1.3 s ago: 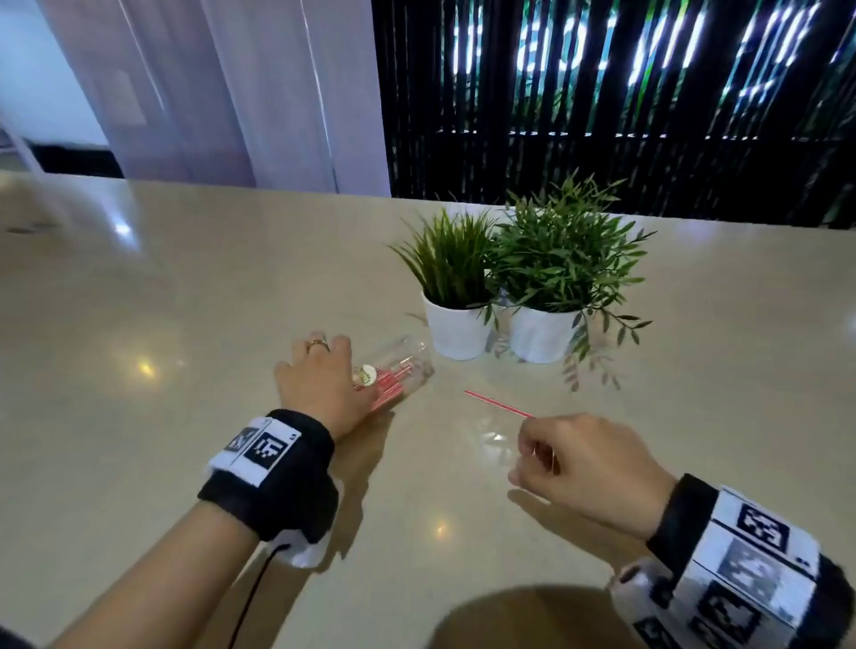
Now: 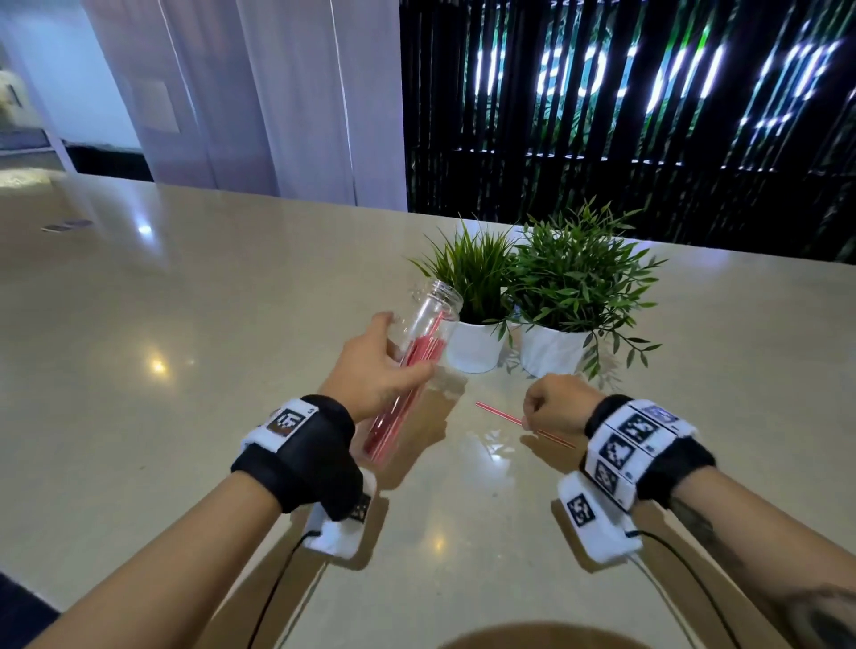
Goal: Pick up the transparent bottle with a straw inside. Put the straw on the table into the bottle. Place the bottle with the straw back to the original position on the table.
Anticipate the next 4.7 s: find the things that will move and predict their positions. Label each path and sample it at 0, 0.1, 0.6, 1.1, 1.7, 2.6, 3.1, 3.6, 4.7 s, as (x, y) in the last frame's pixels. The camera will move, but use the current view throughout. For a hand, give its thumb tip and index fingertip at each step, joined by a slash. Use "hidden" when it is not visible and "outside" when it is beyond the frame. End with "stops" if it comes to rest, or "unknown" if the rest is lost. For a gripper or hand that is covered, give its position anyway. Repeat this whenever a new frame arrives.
transparent bottle with red straws: (411, 375) (410, 373) (412, 401) (432, 414) (536, 469) (591, 476) (591, 475) (594, 468) (720, 380)
red and white striped straw: (522, 423) (522, 423) (522, 423) (531, 417) (641, 249) (622, 341) hidden hidden hidden
left hand: (441, 358)/(403, 310) (443, 350)/(403, 309) (431, 372)/(410, 338) (454, 390)/(434, 353) (573, 452)/(546, 400) (641, 465)/(603, 394) (635, 468)/(598, 386) (641, 450)/(603, 383) (722, 383)/(712, 343)
right hand: (520, 422)/(527, 422) (530, 419)/(526, 417) (538, 428)/(536, 420) (540, 423)/(532, 420) (621, 265)/(640, 262) (620, 322)/(621, 342) (656, 276)/(622, 293) (636, 459)/(591, 398) (705, 395)/(725, 365)

